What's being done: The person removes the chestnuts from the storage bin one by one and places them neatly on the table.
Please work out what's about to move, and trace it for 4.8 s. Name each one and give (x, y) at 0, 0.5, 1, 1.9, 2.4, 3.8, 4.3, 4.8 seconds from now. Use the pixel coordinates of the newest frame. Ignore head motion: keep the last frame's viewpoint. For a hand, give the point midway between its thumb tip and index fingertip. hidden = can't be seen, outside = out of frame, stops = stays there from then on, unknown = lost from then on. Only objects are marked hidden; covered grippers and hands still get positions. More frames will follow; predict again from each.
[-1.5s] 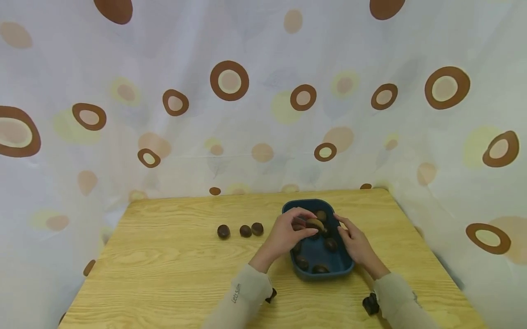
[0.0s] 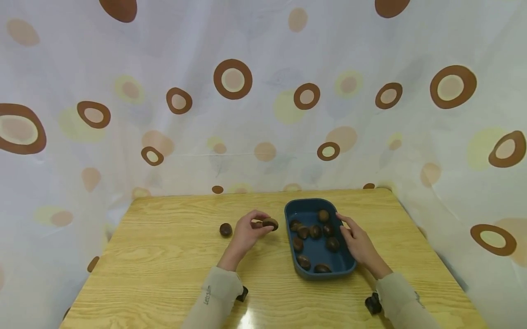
dark brown chestnut: (270, 225) (270, 231) (271, 237) (271, 241) (268, 240) hidden (265, 238) (265, 238)
left hand: (278, 220) (277, 226) (276, 232) (276, 235) (271, 234) (307, 225) (334, 229) (337, 231)

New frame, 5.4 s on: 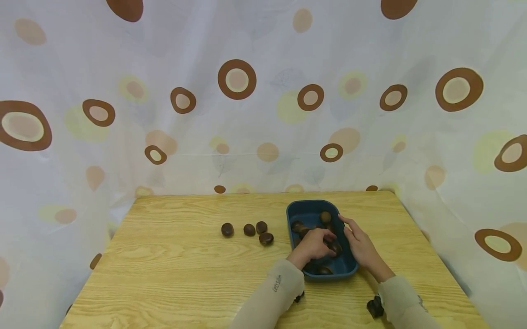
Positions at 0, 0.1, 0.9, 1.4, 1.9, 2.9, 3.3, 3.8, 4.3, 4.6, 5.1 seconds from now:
dark brown chestnut: (334, 246) (334, 247) (333, 248) (332, 242) (333, 233) (330, 224) (322, 220) (301, 212) (286, 209) (276, 212) (262, 218)
left hand: (339, 243) (339, 244) (341, 250) (339, 242) (340, 231) (337, 221) (330, 218) (309, 210) (294, 207) (285, 209) (271, 215)

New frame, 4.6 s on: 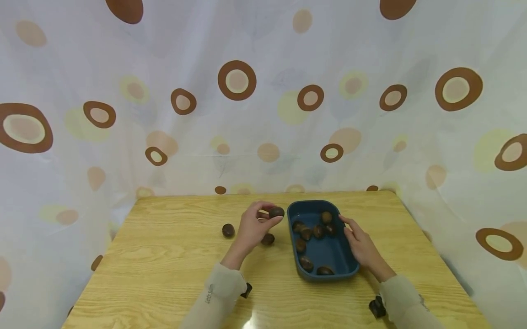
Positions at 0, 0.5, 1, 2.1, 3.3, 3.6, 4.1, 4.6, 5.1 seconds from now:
dark brown chestnut: (277, 212) (263, 218) (255, 226) (253, 238) stops
left hand: (285, 210) (272, 215) (264, 223) (261, 235) (260, 236) (261, 233) (278, 226) (305, 226) (325, 224)

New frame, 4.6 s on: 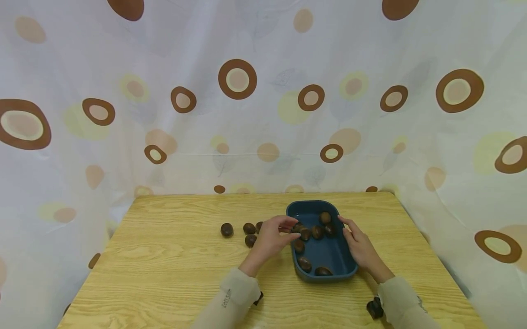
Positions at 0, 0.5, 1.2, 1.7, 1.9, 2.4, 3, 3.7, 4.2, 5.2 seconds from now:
left hand: (304, 226) (324, 224) (335, 223) (336, 230) (337, 233) (337, 236) (339, 227) (340, 223) (338, 222) (336, 218)

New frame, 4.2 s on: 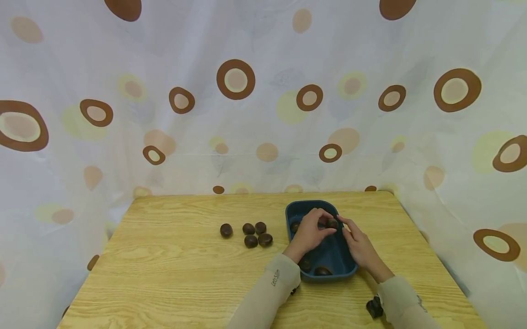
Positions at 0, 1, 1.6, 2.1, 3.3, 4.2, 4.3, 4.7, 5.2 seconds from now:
dark brown chestnut: (332, 223) (329, 220) (318, 220) (300, 223) (241, 226) (236, 235) (236, 235) (237, 238) (237, 240)
left hand: (338, 222) (335, 218) (323, 219) (306, 222) (251, 223) (245, 230) (245, 231) stops

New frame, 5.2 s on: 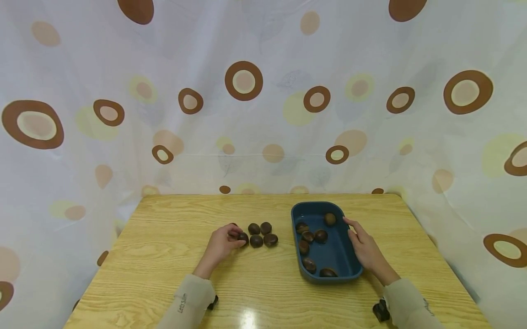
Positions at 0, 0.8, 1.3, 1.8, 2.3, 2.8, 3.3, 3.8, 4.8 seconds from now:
dark brown chestnut: (320, 236) (320, 236) (320, 236) (320, 236) (320, 236) (320, 236) (322, 235) (323, 234) (332, 228)
left hand: (251, 235) (248, 234) (248, 227) (276, 221) (319, 222) (337, 225) (337, 231) (333, 233) (340, 226)

